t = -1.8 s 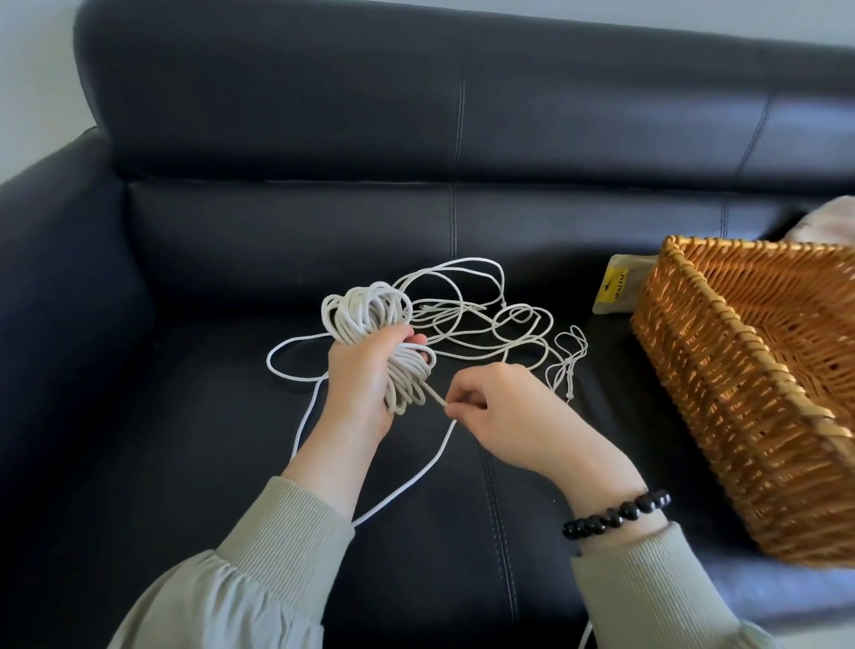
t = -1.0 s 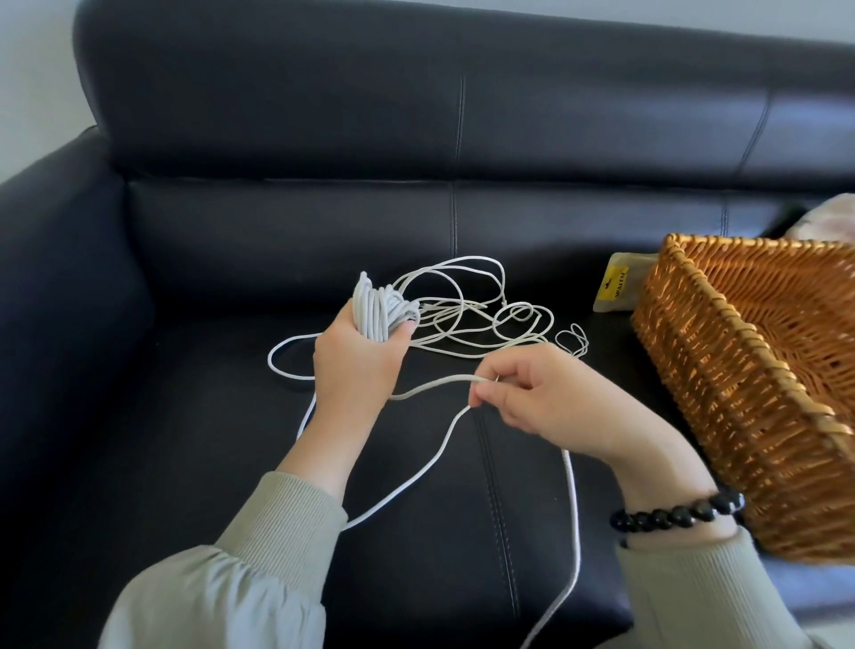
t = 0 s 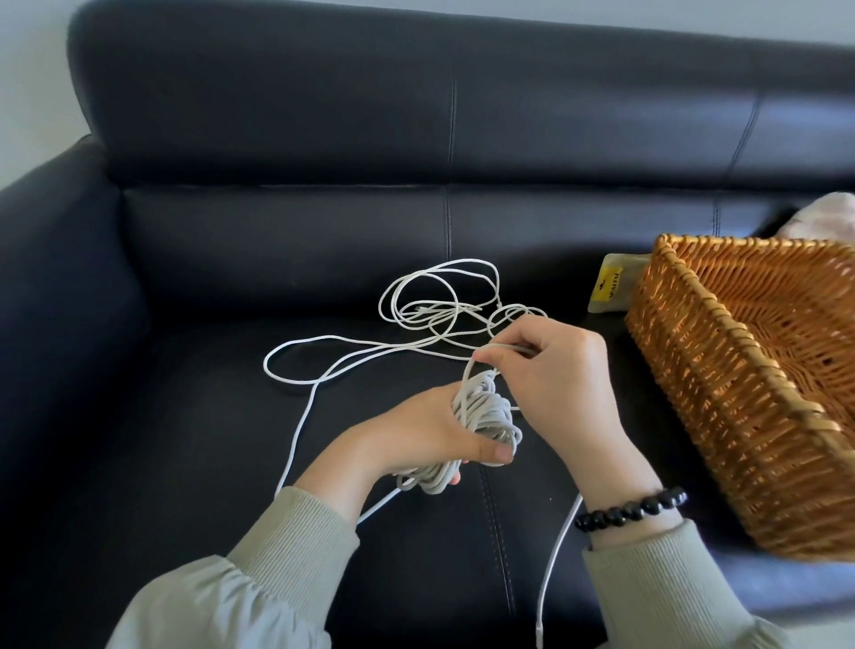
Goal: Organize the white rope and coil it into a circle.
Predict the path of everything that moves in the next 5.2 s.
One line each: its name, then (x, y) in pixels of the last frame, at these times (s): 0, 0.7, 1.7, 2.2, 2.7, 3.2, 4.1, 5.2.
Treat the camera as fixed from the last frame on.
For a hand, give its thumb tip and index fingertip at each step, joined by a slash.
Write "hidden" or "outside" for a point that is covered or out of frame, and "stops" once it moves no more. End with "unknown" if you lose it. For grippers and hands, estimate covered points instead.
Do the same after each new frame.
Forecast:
coiled white rope: (465, 431) (459, 425) (384, 351) (367, 347) (445, 419) (441, 435) (431, 376) (469, 451)
left hand: (515, 452)/(507, 432) (495, 456)/(489, 436) (405, 321)/(421, 317) (386, 318)/(384, 325) (476, 356)/(492, 417) (466, 461)/(461, 452) (454, 358)/(463, 357) (506, 452)/(507, 451)
right hand: (480, 344)/(482, 355) (490, 350)/(483, 362) (469, 383)/(456, 395) (450, 424)/(431, 428) (484, 363)/(484, 376) (503, 350)/(491, 353) (485, 385)/(460, 378) (474, 345)/(499, 391)

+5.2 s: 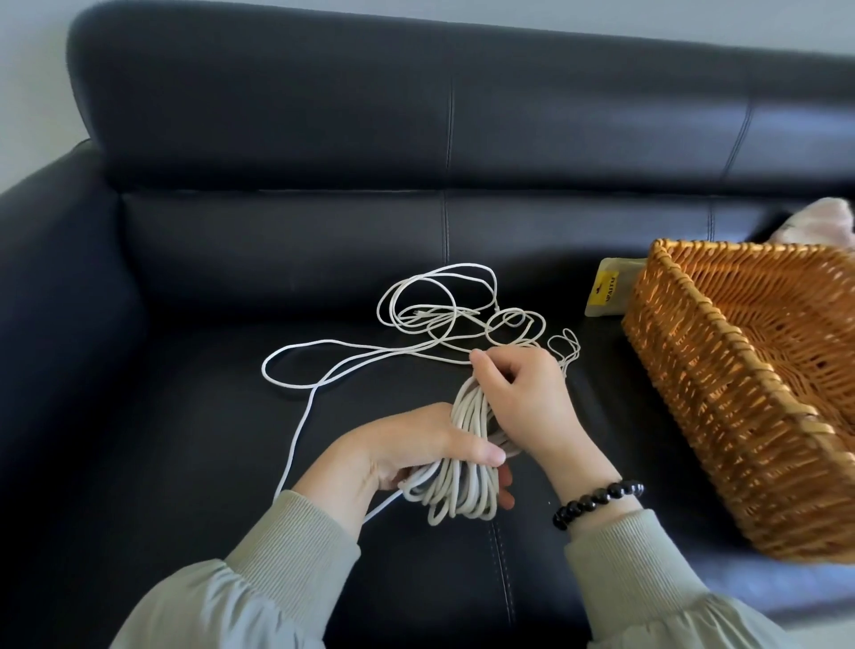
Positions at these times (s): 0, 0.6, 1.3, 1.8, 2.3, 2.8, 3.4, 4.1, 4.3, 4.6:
coiled white rope: (468, 455) (501, 443) (487, 418) (473, 418) (474, 427) (487, 407) (474, 399) (406, 396) (396, 406) (405, 409)
thin white lanyard cord: (558, 348) (558, 348) (558, 348) (558, 348) (558, 348) (558, 348) (558, 382) (477, 419) (472, 424) (489, 406)
left hand: (505, 456)/(505, 455) (551, 483)/(557, 475) (489, 449)/(485, 440) (476, 441)/(468, 435) (472, 445)/(467, 448) (472, 430)/(476, 432) (459, 425)/(464, 421) (443, 396)/(459, 396) (431, 396)/(449, 403) (436, 387)/(461, 397)
right hand: (473, 349)/(498, 395) (510, 337)/(533, 384) (471, 358)/(485, 375) (506, 353)/(493, 387) (500, 382)/(497, 405) (521, 349)/(495, 369) (551, 404)/(549, 406) (483, 404)/(479, 401) (489, 402)/(487, 395) (498, 392)/(502, 381)

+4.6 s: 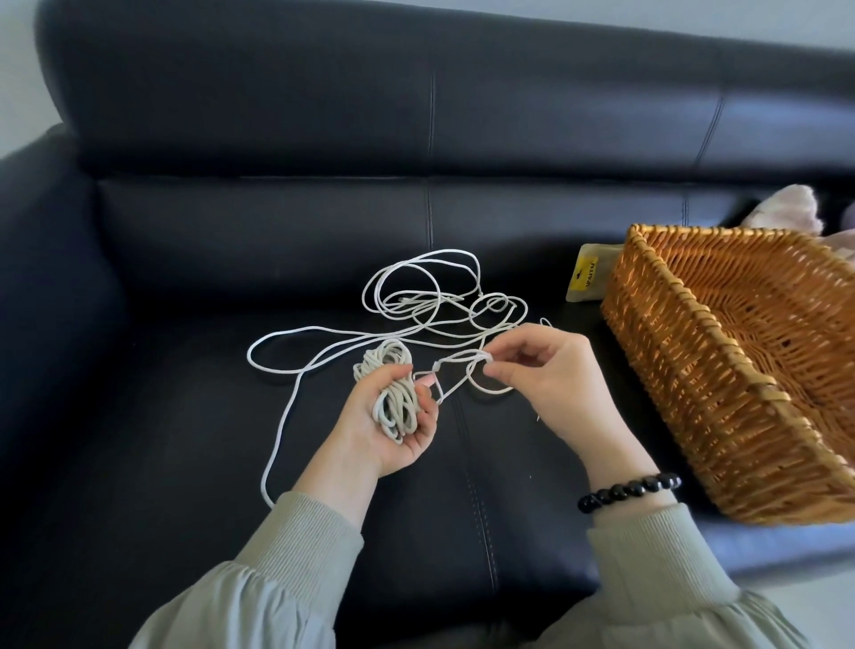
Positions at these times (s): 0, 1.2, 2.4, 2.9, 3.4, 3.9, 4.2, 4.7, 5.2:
coiled white rope: (390, 388) (380, 330) (345, 318) (370, 330) (396, 345) (386, 337) (409, 351) (403, 364) (415, 406)
thin white lanyard cord: (461, 359) (440, 352) (442, 346) (475, 307) (478, 306) (459, 344) (462, 368) (487, 339) (468, 369)
left hand: (420, 367)/(445, 376) (419, 340)/(426, 338) (379, 311)/(387, 309) (396, 349)/(409, 329) (432, 366)/(444, 351) (430, 347)/(433, 337) (434, 371)/(445, 368) (422, 391)/(452, 377) (428, 440)/(436, 446)
right hand: (479, 367)/(482, 356) (451, 373)/(424, 363) (445, 367)/(445, 378) (488, 331)/(480, 331) (495, 319)/(483, 329) (468, 348)/(451, 362) (456, 375)/(454, 367) (469, 367)/(477, 303) (433, 417)/(425, 361)

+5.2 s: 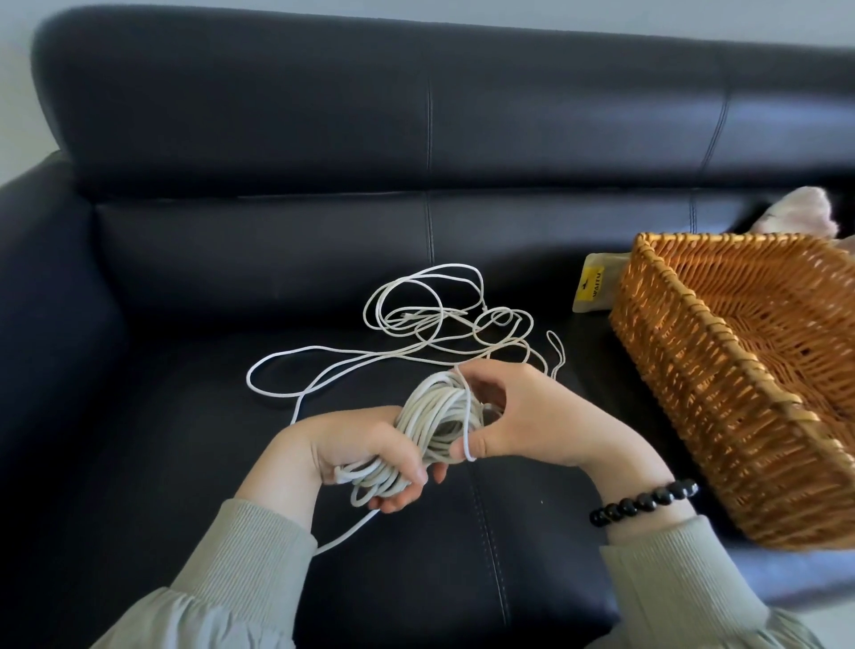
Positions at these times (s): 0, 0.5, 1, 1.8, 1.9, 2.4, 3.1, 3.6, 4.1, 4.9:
coiled white rope: (417, 436) (414, 467) (414, 436) (409, 382) (412, 381) (408, 368) (402, 353) (401, 351) (408, 354) (420, 365)
thin white lanyard cord: (469, 412) (446, 453) (475, 438) (449, 393) (451, 387) (444, 397) (463, 362) (472, 357) (468, 359) (456, 368)
left hand: (431, 475)/(440, 478) (426, 506)/(426, 508) (420, 480)/(427, 478) (429, 406)/(423, 407) (425, 405)/(422, 394) (434, 389)/(439, 391) (432, 336)/(449, 342) (429, 339)/(442, 350) (437, 340)/(444, 357) (444, 350)/(451, 371)
right hand: (436, 449)/(426, 388) (446, 477)/(423, 431) (458, 397)/(439, 436) (455, 414)/(442, 412) (461, 389)/(450, 391) (467, 373)/(449, 376) (465, 375)/(462, 387) (483, 356)/(476, 357) (472, 352)/(477, 361) (458, 361)/(458, 372)

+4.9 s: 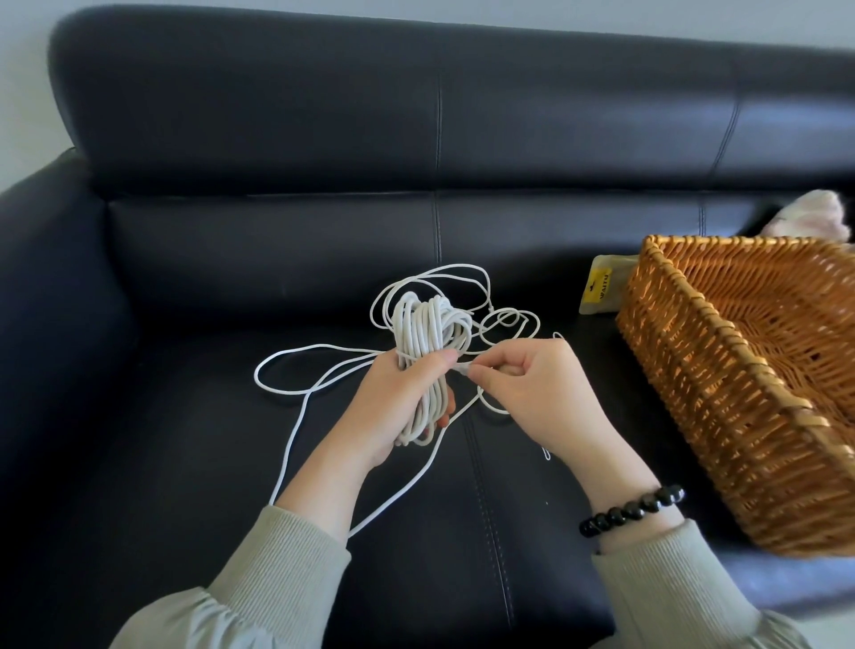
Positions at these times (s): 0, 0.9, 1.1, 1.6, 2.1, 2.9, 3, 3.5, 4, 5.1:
coiled white rope: (427, 364) (431, 368) (430, 368) (431, 372) (433, 375) (441, 378) (443, 378) (430, 374) (424, 381) (414, 429)
thin white lanyard cord: (464, 368) (460, 372) (457, 372) (464, 373) (456, 371) (479, 402) (482, 406) (470, 405) (459, 414) (460, 443)
left hand: (452, 350)/(458, 371) (457, 341)/(468, 371) (455, 341)/(467, 367) (459, 342)/(465, 372) (456, 337)/(469, 376) (452, 369)/(464, 356) (452, 371)/(463, 355) (446, 330)/(456, 356) (429, 330)/(426, 376) (424, 360)/(431, 363)
right hand: (466, 361)/(466, 372) (454, 370)/(456, 379) (462, 367)/(460, 374) (467, 368)/(469, 380) (462, 365)/(452, 365) (466, 400)/(463, 413) (465, 402)/(463, 413) (453, 379)/(457, 394) (435, 395)/(444, 405) (432, 423)/(431, 438)

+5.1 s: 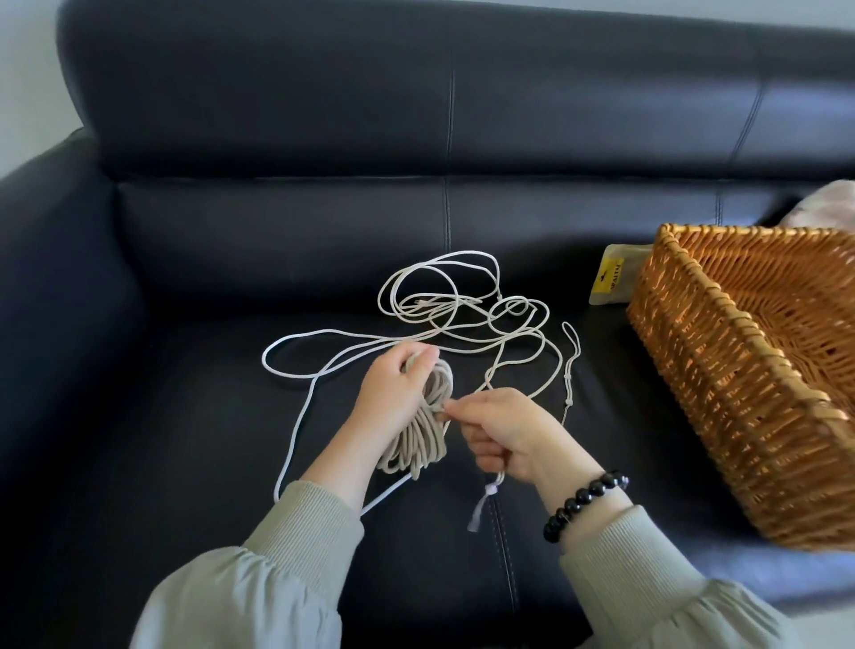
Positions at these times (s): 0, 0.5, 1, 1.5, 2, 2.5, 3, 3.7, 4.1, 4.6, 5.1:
coiled white rope: (422, 415) (411, 445) (409, 431) (411, 438) (414, 434) (419, 444) (419, 444) (419, 444) (419, 444) (419, 444) (416, 425)
thin white lanyard cord: (468, 431) (476, 436) (455, 393) (461, 385) (461, 380) (486, 365) (486, 366) (492, 352) (498, 362) (504, 363) (477, 395)
left hand: (432, 347)/(440, 350) (436, 422)/(445, 411) (418, 397)/(420, 397) (430, 395)/(431, 405) (429, 392)/(432, 400) (446, 382)/(451, 390) (465, 367)/(474, 363) (474, 361)/(485, 364) (485, 378)/(489, 384) (483, 385)/(485, 388) (437, 389)/(376, 378)
right hand: (440, 410)/(438, 424) (450, 412)/(457, 438) (451, 377)/(452, 408) (471, 363)/(469, 395) (469, 362)/(460, 386) (516, 366)/(495, 352) (517, 362)/(494, 352) (504, 349)/(498, 342) (507, 348)/(504, 341) (521, 342)/(527, 335) (509, 378)/(505, 357)

